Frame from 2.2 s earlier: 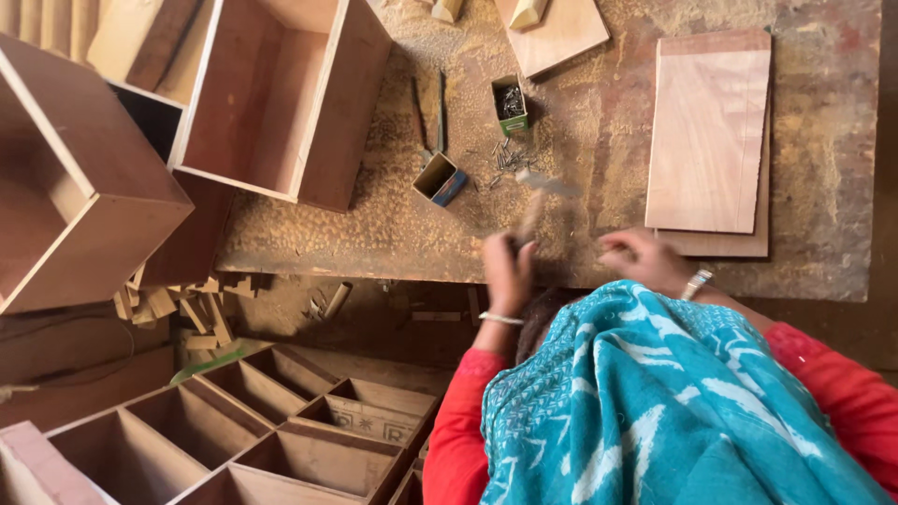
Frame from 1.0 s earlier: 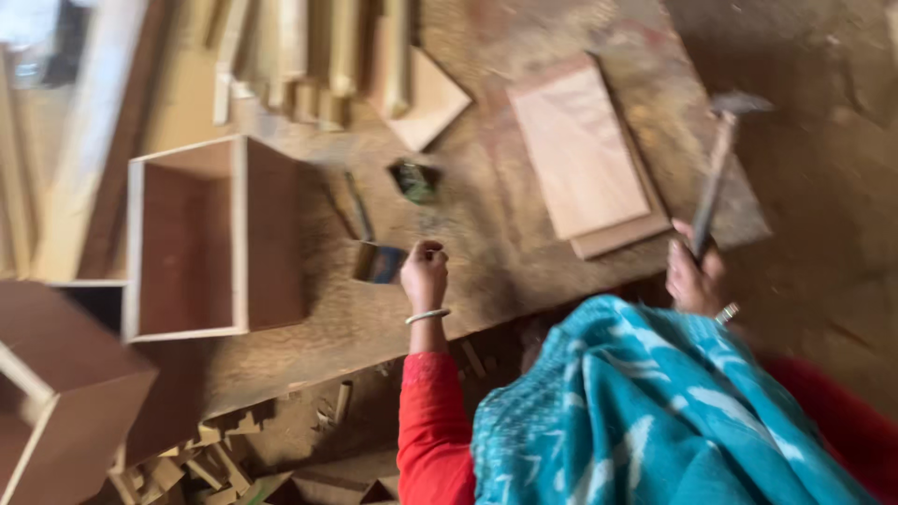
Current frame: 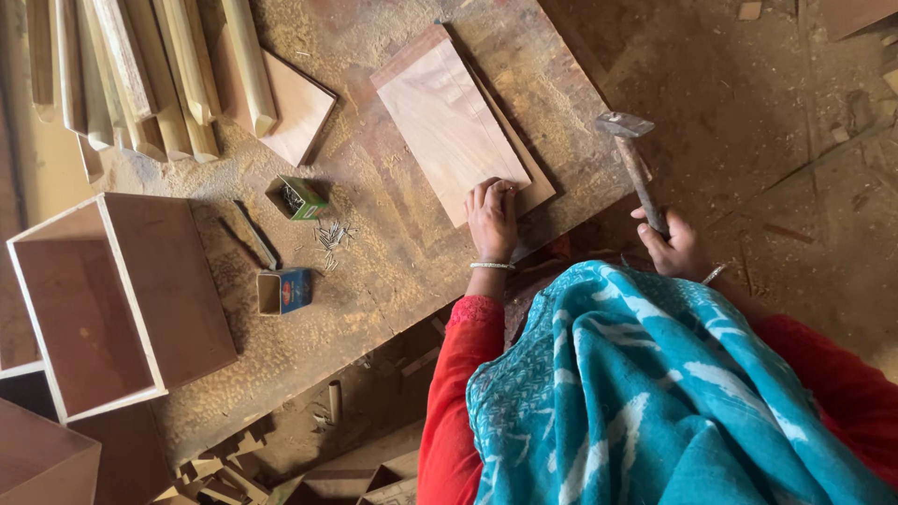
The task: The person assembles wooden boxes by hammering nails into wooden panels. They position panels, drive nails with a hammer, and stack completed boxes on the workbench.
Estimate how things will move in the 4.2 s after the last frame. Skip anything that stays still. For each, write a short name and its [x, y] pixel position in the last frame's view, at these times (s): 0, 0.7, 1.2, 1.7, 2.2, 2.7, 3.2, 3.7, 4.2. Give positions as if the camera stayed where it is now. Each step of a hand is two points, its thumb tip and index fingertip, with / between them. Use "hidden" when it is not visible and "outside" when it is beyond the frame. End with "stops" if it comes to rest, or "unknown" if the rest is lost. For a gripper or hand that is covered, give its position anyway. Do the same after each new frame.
hammer with wooden handle: [638, 178] [583, 204] [555, 203] [559, 189] [554, 192] [541, 187] [558, 196] [569, 202] [567, 202]
left hand: [511, 191]/[510, 185] [513, 192]/[509, 187] [513, 196]/[507, 186] [515, 190]/[511, 182] [514, 190]/[513, 185] [363, 240]/[355, 243] [436, 222]/[425, 209] [462, 204]/[461, 205] [482, 213]/[479, 206]
right hand: [641, 228]/[637, 216] [614, 243]/[613, 224] [605, 231]/[610, 216] [604, 222]/[614, 213] [614, 211]/[630, 208] [614, 210]/[629, 222] [615, 232]/[630, 243] [615, 244]/[628, 259] [613, 245]/[623, 254]

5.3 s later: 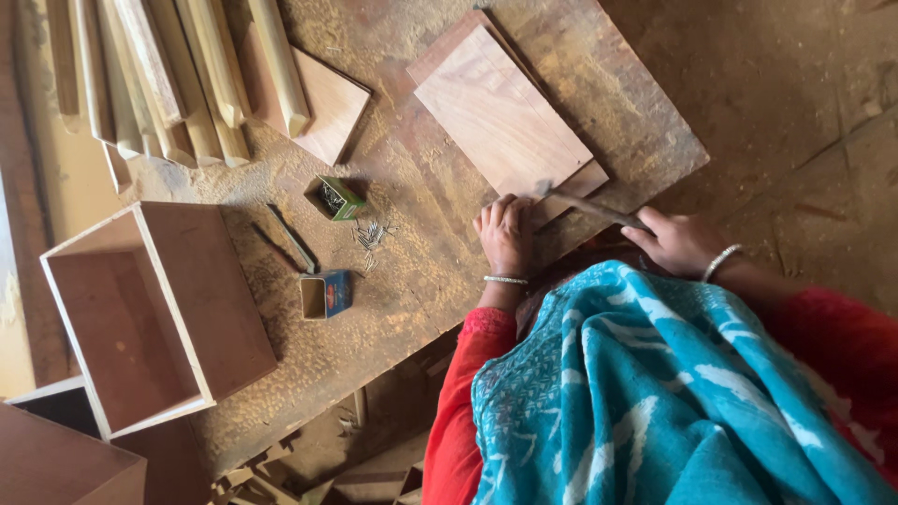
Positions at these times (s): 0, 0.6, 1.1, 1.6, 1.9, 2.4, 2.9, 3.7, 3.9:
hammer with wooden handle: [593, 209] [704, 120] [747, 222] [747, 222] [747, 222] [747, 222] hidden hidden hidden
pale plywood panel with pencil line: [502, 115] [502, 115] [499, 114] [505, 96] [506, 85] outside [391, 3] [393, 45] [391, 47]
long reddish-brown plywood panel: [582, 182] [582, 182] [565, 175] [452, 133] [450, 132] [521, 160] [523, 192] [512, 205] [511, 204]
small steel nail: [577, 160] hidden hidden hidden [585, 72] [591, 49] [551, 73] [541, 102] [541, 102]
small steel nail: hidden hidden hidden hidden [506, 131] [463, 126] [442, 164] [438, 187] [438, 187]
left hand: [526, 206]/[524, 199] [526, 197]/[506, 187] [530, 183]/[508, 185] [524, 200]/[490, 182] [513, 196]/[486, 177] [460, 189]/[441, 174] [438, 186]/[425, 160] [412, 161]/[405, 125] [412, 160]/[400, 124]
right hand: [629, 229]/[645, 225] [624, 135]/[635, 127] [561, 125]/[572, 124] [579, 75]/[573, 81] [597, 38]/[586, 48] outside [567, 42]/[534, 18] [556, 71]/[526, 53] [555, 68]/[526, 50]

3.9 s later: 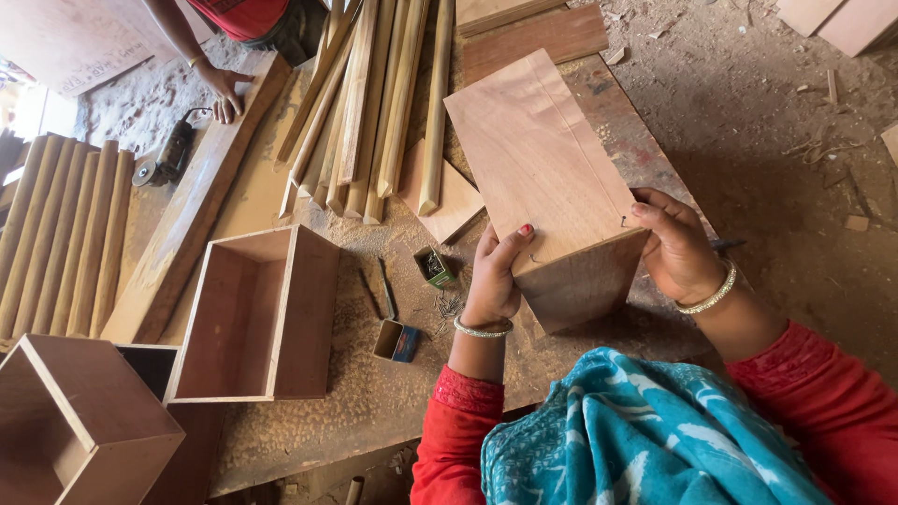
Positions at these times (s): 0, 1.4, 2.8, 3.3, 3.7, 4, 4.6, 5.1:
hammer with wooden handle: hidden hidden hidden hidden hidden hidden [726, 293] [676, 232]
right hand: [641, 209]/[624, 195] [650, 207]/[631, 191] [652, 209]/[632, 195] [653, 211]/[632, 196] [653, 211]/[633, 195] [681, 219]/[665, 213] [714, 286]/[739, 263] [712, 266]/[705, 250]

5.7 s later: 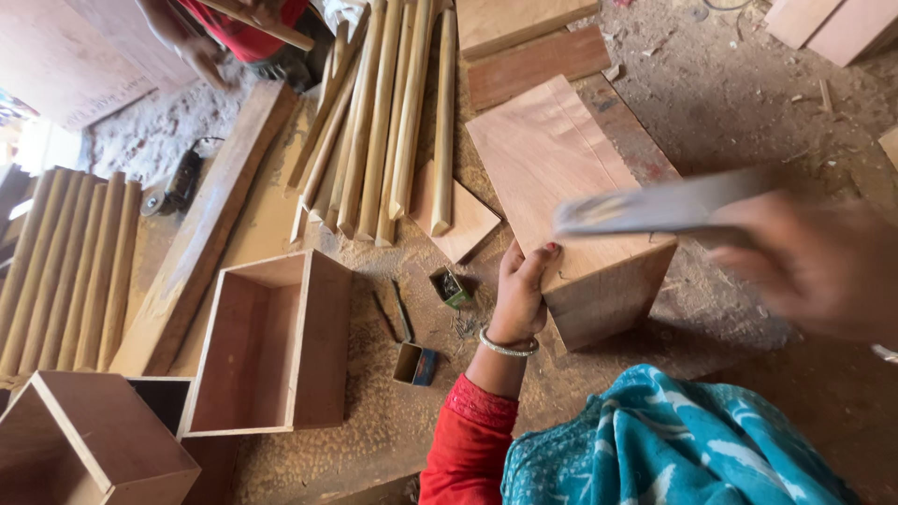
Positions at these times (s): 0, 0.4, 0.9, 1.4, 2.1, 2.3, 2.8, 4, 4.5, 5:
hammer with wooden handle: [702, 224] [758, 217] [831, 160] [635, 274] [750, 296] [724, 285] [717, 284] [768, 261] [873, 183] outside
pale plywood panel with pencil line: [561, 175] [560, 173] [567, 180] [568, 174] [556, 191] [557, 194] [558, 193] [555, 192] [558, 211] [554, 204]
left hand: [547, 247]/[550, 228] [546, 245]/[549, 226] [546, 246]/[549, 232] [544, 248]/[551, 229] [536, 255]/[541, 243] [537, 258]/[541, 244] [539, 259]/[542, 245] [537, 262]/[540, 245] [538, 270]/[541, 251] [533, 271]/[539, 259]
right hand: [710, 257]/[709, 229] [709, 271]/[715, 242] [701, 290]/[697, 262] [680, 294]/[694, 266] [738, 304]/[755, 280] [724, 295]/[735, 272] [709, 293]/[725, 271] [742, 289]/[733, 275] [840, 230]/[835, 211] [767, 274]/[803, 269]

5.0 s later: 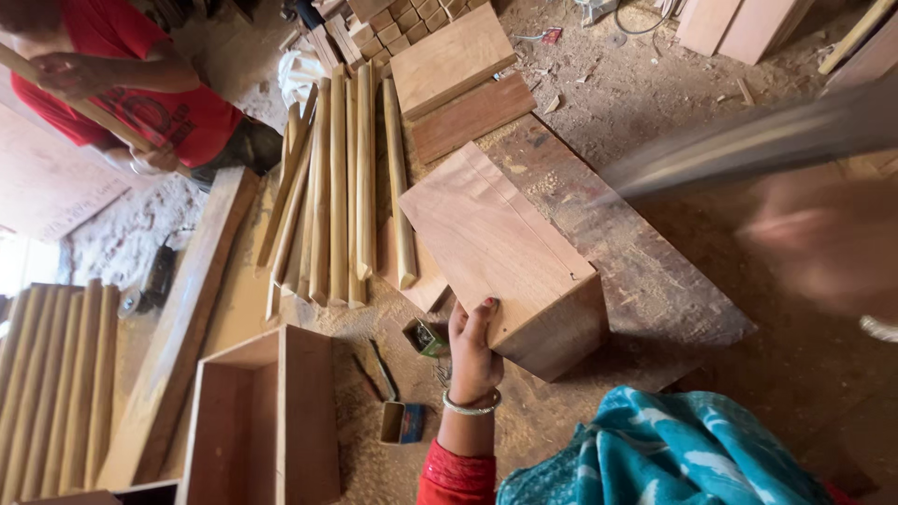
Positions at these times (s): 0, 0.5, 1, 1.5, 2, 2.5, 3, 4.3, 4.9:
hammer with wooden handle: [758, 168] [629, 275] [637, 273] [661, 221] [654, 285] [686, 281] stops
pale plywood panel with pencil line: [494, 241] [482, 235] [489, 240] [490, 246] [433, 294] [416, 314] [464, 258] [473, 286] [475, 287]
long reddish-brown plywood panel: [556, 332] [543, 332] [551, 336] [552, 335] [525, 356] [522, 353] [629, 276] [508, 329] [511, 333]
left hand: [485, 308]/[490, 295] [480, 313]/[483, 293] [480, 305]/[482, 290] [483, 315]/[483, 294] [429, 364]/[436, 345] [407, 389]/[419, 364] [498, 328]/[514, 319] [469, 400]/[483, 388] [473, 318]/[481, 307]
right hand: [678, 284]/[711, 273] [686, 303]/[719, 287] [672, 303]/[700, 282] [695, 259]/[716, 267] [631, 306]/[641, 289] [584, 315]/[575, 319] [734, 241]/[736, 232] [505, 309]/[525, 275] [510, 320]/[529, 286]

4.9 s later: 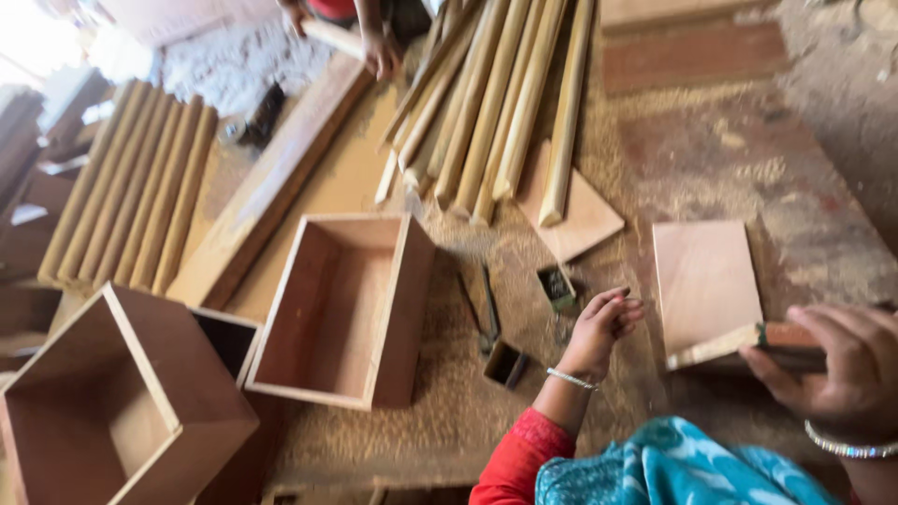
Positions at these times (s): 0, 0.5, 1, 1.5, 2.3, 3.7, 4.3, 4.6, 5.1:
hammer with wooden handle: [868, 336] [868, 336] [868, 336] [868, 336] [868, 336] [868, 336] [868, 336] [868, 336] [891, 353]
pale plywood panel with pencil line: [706, 283] [698, 275] [688, 269] [690, 263] [716, 282] [709, 265] [670, 190] [664, 180] [669, 175]
long reddish-brown plywood panel: [744, 353] [730, 343] [719, 343] [731, 330] [739, 351] [761, 336] [742, 205] [739, 191] [756, 178]
small plain plywood panel: [572, 215] [572, 215] [572, 215] [572, 215] [572, 215] [542, 312] [593, 310] [627, 326] [686, 331]
rounded wooden rod: [568, 105] [568, 105] [556, 102] [556, 100] [565, 107] [594, 118] stops
left hand: [614, 300]/[622, 291] [618, 236]/[576, 224] [609, 212]/[556, 215] [608, 213]/[548, 209] [544, 163]/[539, 166] [483, 373]/[530, 346] [534, 363]/[572, 344] [577, 366]/[610, 357] [706, 420]/[670, 368]
right hand: [744, 338]/[803, 311] [728, 341]/[776, 312] [719, 350]/[762, 316] [717, 331]/[759, 300] [720, 332]/[767, 293] [799, 328]/[838, 266] [765, 184]/[800, 115] [773, 198]/[834, 130] [867, 385]/outside

